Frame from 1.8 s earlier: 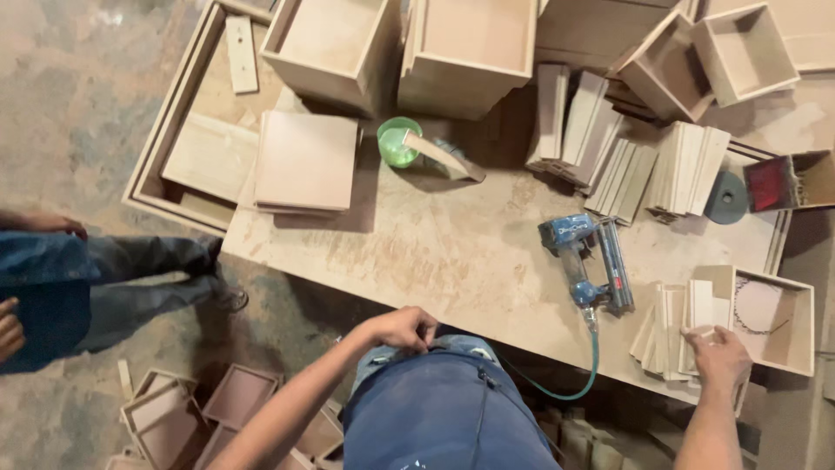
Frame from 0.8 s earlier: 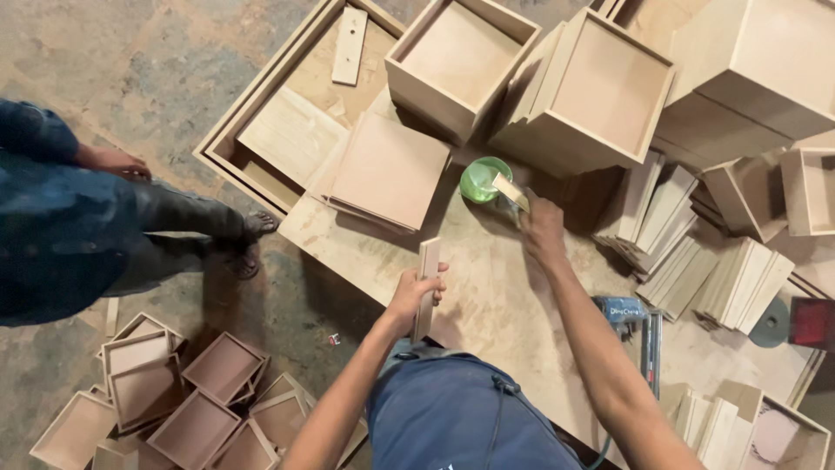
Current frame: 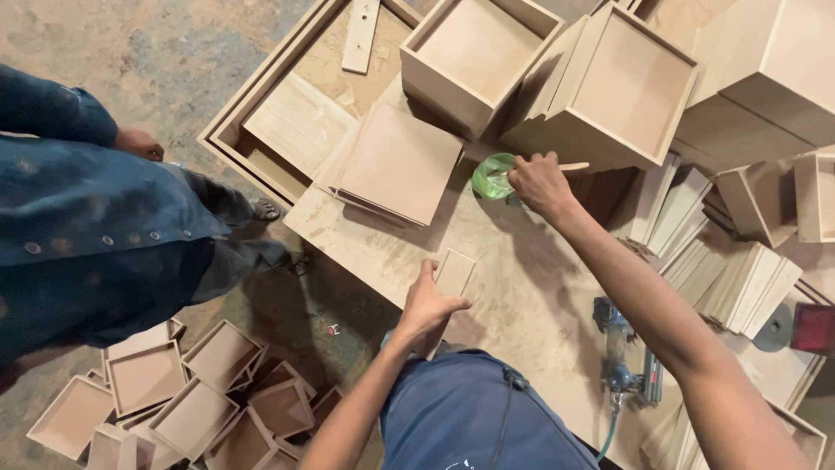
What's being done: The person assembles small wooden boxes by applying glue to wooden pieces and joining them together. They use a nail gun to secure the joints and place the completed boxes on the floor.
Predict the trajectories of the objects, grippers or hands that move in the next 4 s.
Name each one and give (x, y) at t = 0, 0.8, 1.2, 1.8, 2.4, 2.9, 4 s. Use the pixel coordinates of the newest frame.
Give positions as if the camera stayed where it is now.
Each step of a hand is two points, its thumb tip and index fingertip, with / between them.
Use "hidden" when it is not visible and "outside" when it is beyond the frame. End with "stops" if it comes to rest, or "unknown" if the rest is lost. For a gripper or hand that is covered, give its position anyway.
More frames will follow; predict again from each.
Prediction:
wooden glue spreader stick: (555, 168) (543, 227) (529, 297) (553, 280) (537, 318) (518, 336) (531, 314)
grooved wooden strip: (447, 287) (464, 253) (484, 275) (495, 289) (494, 289) (495, 293) (460, 258)
left hand: (465, 301)/(438, 265) (468, 272)/(468, 233) (481, 287)/(497, 252) (492, 305)/(513, 264) (488, 306)/(515, 265) (489, 307)/(516, 270) (432, 232)/(461, 229)
right hand: (517, 177)/(521, 181) (554, 245)/(554, 234) (546, 325)/(549, 302) (570, 315)/(578, 293) (568, 344)/(566, 324) (556, 361)/(550, 339) (557, 351)/(566, 328)

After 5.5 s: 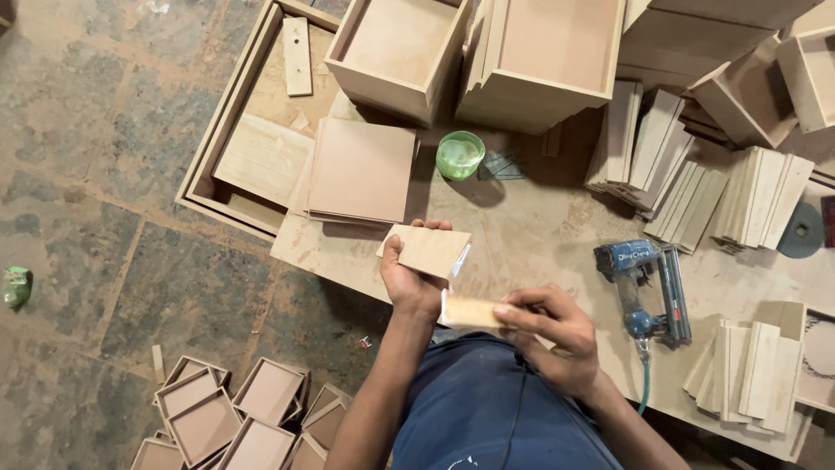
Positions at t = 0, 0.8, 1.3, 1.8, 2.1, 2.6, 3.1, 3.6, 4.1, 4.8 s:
wooden glue spreader stick: (478, 313) (501, 272) (506, 284) (499, 263) (498, 264) (460, 296) (472, 296) (508, 240) (548, 219) (638, 322)
grooved wooden strip: (427, 251) (415, 235) (412, 228) (425, 237) (425, 238) (428, 237) (424, 240) (422, 246) (427, 245) (508, 239)
left hand: (397, 237)/(418, 225) (370, 223)/(403, 212) (369, 219)/(402, 212) (377, 231)/(423, 224) (376, 233)/(419, 225) (376, 232)/(419, 225) (374, 230)/(418, 225) (374, 231)/(420, 224) (379, 231)/(422, 225) (525, 268)/(506, 239)
right hand: (509, 330)/(497, 308) (528, 297)/(516, 273) (537, 312)/(526, 289) (518, 297)/(513, 267) (519, 294)/(512, 267) (496, 323)/(488, 299) (504, 325)/(492, 307) (519, 278)/(528, 250) (550, 257)/(563, 234) (647, 327)/(643, 298)

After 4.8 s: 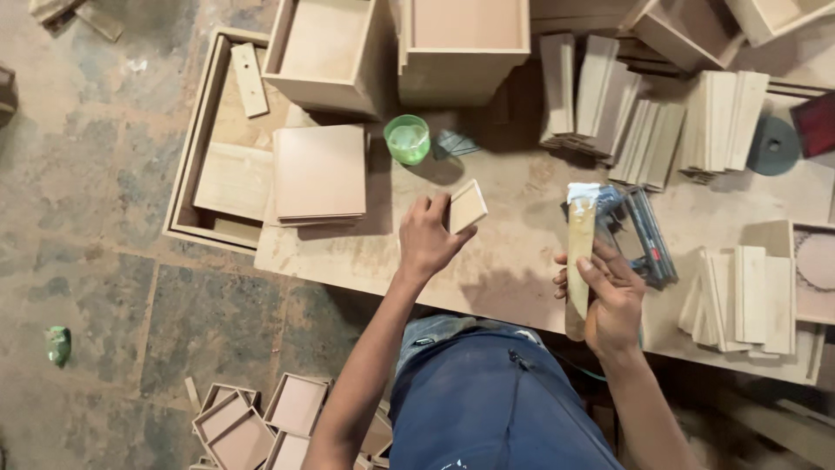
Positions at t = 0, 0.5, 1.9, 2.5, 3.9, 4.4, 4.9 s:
wooden glue spreader stick: (579, 258) (616, 298) (730, 316) (749, 287) (612, 259) (614, 252) (614, 237)
grooved wooden strip: (465, 209) (477, 254) (489, 242) stops
narrow grooved wooden strip: hidden hidden (686, 130) (674, 122) (578, 245) (563, 239) (558, 244)
left hand: (474, 230)/(450, 206) (487, 262)/(494, 242) (678, 175)/(682, 171) (671, 165)/(682, 158) (591, 255)/(572, 249) (573, 248)/(571, 241) (564, 257)/(567, 244)
right hand: (586, 261)/(582, 235) (624, 300)/(614, 276) (744, 313)/(736, 298) (761, 285)/(751, 270) (621, 287)/(618, 257) (637, 284)/(631, 259) (647, 271)/(639, 242)

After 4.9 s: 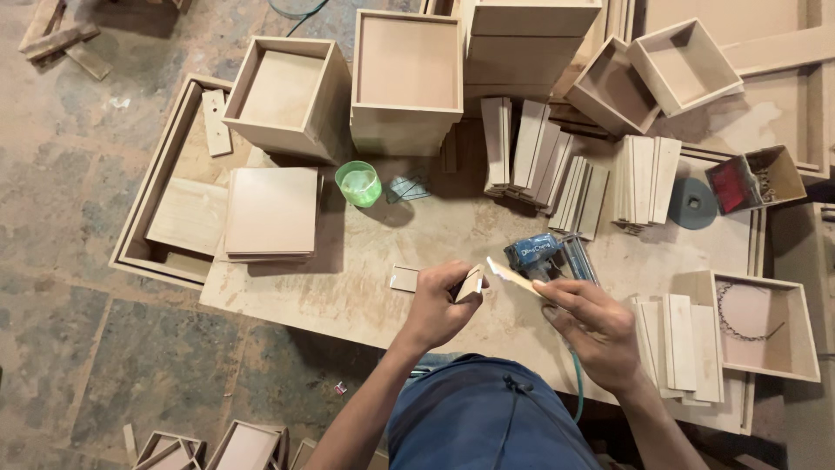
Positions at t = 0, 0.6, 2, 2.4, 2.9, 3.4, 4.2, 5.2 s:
wooden glue spreader stick: (519, 279) (520, 265) (505, 280) (477, 304) (499, 265) (485, 293) (465, 308) (579, 274)
narrow grooved wooden strip: (470, 285) (468, 293) (396, 259) (406, 275) (408, 281) (411, 276) (408, 279) (409, 264)
left hand: (478, 297)/(480, 285) (475, 303)/(475, 288) (352, 242)/(376, 242) (368, 255)/(381, 257) (374, 258)/(385, 262) (374, 259)/(385, 261) (373, 260)/(384, 264) (447, 260)/(438, 248)
right hand: (549, 312)/(540, 284) (551, 296)/(541, 274) (521, 319)/(514, 288) (498, 331)/(494, 307) (517, 308)/(518, 280) (508, 324)/(499, 296) (494, 337)/(482, 319) (565, 310)/(586, 278)

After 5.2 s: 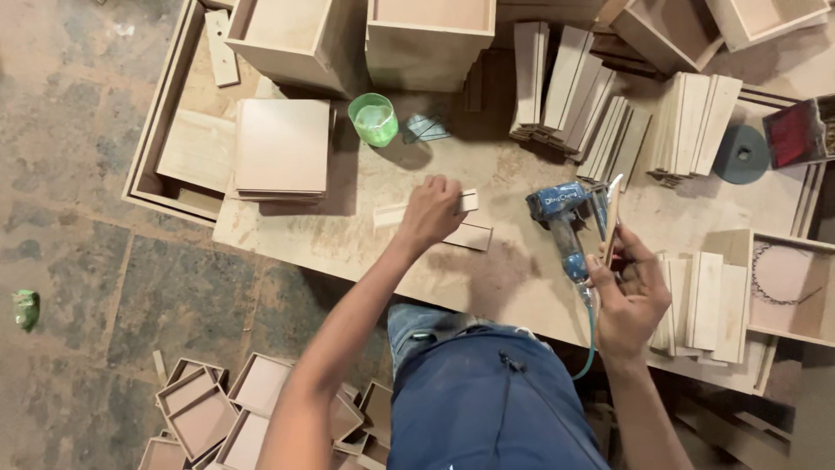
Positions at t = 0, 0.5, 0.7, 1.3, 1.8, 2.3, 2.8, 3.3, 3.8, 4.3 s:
wooden glue spreader stick: (611, 225) (565, 274) (547, 252) (408, 121) (417, 122) stops
narrow grooved wooden strip: (425, 209) (455, 193) stops
square MDF panel: (283, 146) (283, 146) (283, 146) (283, 146) (283, 146) (280, 143) (347, 206) (470, 198) (463, 206) (466, 210)
left hand: (466, 205)/(457, 192) (472, 197)/(481, 179) (467, 237)/(461, 222) (361, 339)/(357, 336) (257, 214)/(248, 208) (244, 180)/(235, 181) (303, 250)/(300, 248) (408, 206)/(409, 200) (409, 208)/(412, 201) (408, 217)/(415, 205)
right hand: (593, 261)/(620, 228) (578, 277)/(563, 269) (559, 254)/(545, 249) (403, 131)/(399, 100) (361, 179)/(359, 162) (311, 173)/(315, 166) (395, 244)/(401, 239) (492, 223)/(498, 219) (500, 238)/(497, 225) (496, 233)/(495, 223)

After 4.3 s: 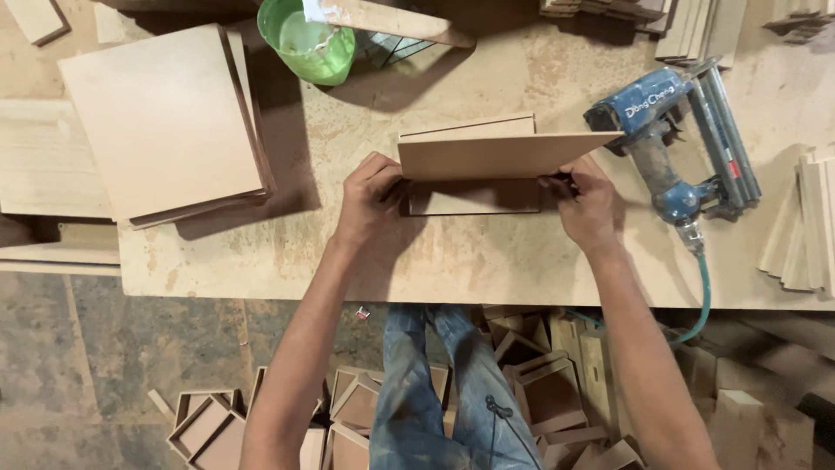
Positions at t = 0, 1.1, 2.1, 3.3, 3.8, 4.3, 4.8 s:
square MDF panel: (496, 155) (497, 157) (495, 169) (501, 173) (506, 172) (504, 188) (497, 179)
left hand: (411, 192)/(419, 171) (404, 191)/(412, 169) (406, 191)/(411, 172) (423, 209)/(417, 175) (426, 210)/(419, 178) (422, 197)/(423, 181) (410, 214)/(416, 180)

